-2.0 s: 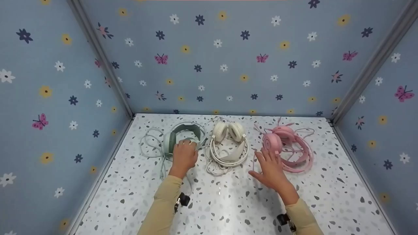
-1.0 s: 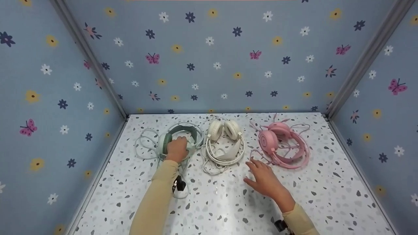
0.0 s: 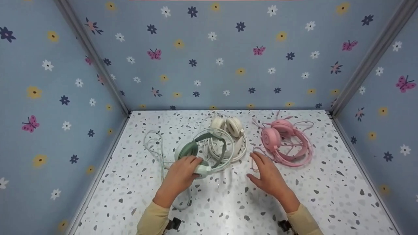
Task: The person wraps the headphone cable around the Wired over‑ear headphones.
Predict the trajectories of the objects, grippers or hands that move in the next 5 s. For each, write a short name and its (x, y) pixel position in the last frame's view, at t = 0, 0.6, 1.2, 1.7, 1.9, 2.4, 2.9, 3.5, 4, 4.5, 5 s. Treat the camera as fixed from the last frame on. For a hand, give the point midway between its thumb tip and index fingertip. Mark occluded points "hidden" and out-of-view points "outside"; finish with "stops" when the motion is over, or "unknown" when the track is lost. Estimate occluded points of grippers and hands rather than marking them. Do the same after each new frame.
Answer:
mint green wired headphones: (203, 153) (229, 165) (238, 173) (239, 171) (242, 170) (253, 159) (265, 152) (266, 141) (270, 133) (274, 131) (285, 127)
left hand: (197, 165) (222, 178) (220, 178) (215, 165) (208, 160) (211, 159) (222, 156) (240, 167) (235, 181) (229, 185) (214, 181)
right hand: (244, 161) (246, 163) (250, 178) (257, 174) (259, 170) (278, 161) (290, 159) (290, 155) (290, 145) (294, 141) (303, 137)

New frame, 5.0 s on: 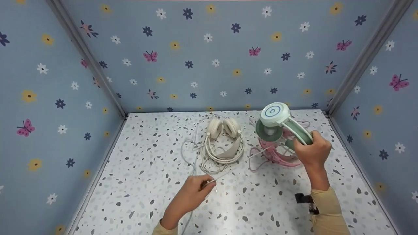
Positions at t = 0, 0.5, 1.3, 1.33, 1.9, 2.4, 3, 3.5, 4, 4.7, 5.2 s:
mint green wired headphones: (281, 127) (297, 125) (263, 173) (264, 174) (257, 181) (260, 167) (266, 136) (272, 132) (279, 129) (280, 130) (272, 148)
left hand: (211, 182) (184, 166) (175, 106) (176, 106) (182, 99) (202, 134) (225, 166) (227, 179) (221, 185) (211, 181) (200, 150)
right hand: (299, 136) (312, 135) (277, 158) (276, 158) (275, 162) (281, 152) (288, 141) (294, 136) (300, 133) (295, 130) (285, 138)

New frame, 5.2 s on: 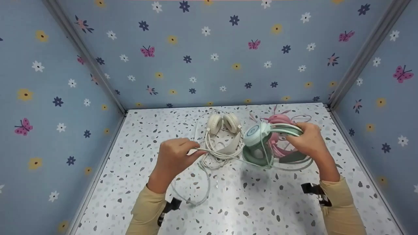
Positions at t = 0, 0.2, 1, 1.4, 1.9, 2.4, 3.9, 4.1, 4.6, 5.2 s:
mint green wired headphones: (272, 144) (268, 160) (263, 167) (256, 180) (266, 152) (269, 132) (281, 126) (276, 129) (275, 133) (270, 155)
left hand: (198, 146) (194, 132) (189, 120) (197, 114) (206, 139) (220, 163) (207, 175) (201, 165) (182, 154) (184, 130)
right hand: (285, 133) (281, 143) (271, 149) (272, 157) (286, 144) (292, 136) (296, 125) (293, 126) (290, 127) (275, 139)

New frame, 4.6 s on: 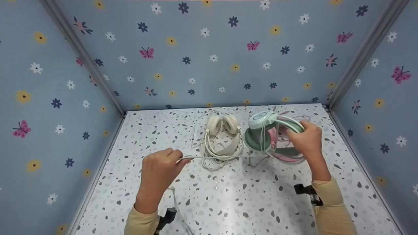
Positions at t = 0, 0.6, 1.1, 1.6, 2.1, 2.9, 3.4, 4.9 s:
mint green wired headphones: (274, 134) (269, 156) (256, 179) (254, 155) (266, 126) (271, 124) (274, 123) (253, 175)
left hand: (182, 156) (183, 131) (196, 114) (212, 143) (217, 166) (219, 176) (208, 179) (204, 139)
right hand: (289, 128) (275, 140) (269, 156) (272, 142) (288, 132) (292, 128) (292, 125) (262, 155)

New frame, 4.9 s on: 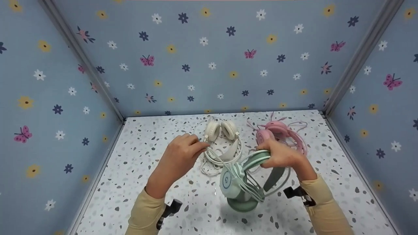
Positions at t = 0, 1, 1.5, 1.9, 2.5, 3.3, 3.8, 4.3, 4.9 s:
mint green wired headphones: (251, 180) (247, 185) (243, 180) (241, 183) (238, 179) (242, 182) (243, 183) (223, 176) (179, 158)
left hand: (203, 144) (215, 157) (217, 160) (221, 161) (223, 162) (226, 171) (223, 174) (203, 174) (164, 158)
right hand: (260, 160) (263, 164) (258, 161) (254, 163) (248, 156) (234, 152) (229, 151) (251, 146) (252, 166)

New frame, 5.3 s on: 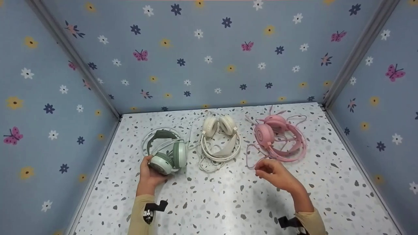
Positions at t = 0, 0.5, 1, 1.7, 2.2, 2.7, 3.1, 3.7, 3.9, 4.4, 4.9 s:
cream white wired headphones: (220, 138) (220, 138) (220, 138) (220, 138) (220, 138) (220, 138) (220, 138) (220, 138) (221, 138) (222, 137) (231, 134)
left hand: (152, 153) (151, 149) (153, 147) (145, 152) (157, 172) (189, 197) stops
right hand: (250, 169) (251, 170) (252, 171) (249, 174) (247, 176) (237, 181) (224, 166) (219, 152) (221, 151) (220, 150) (227, 142)

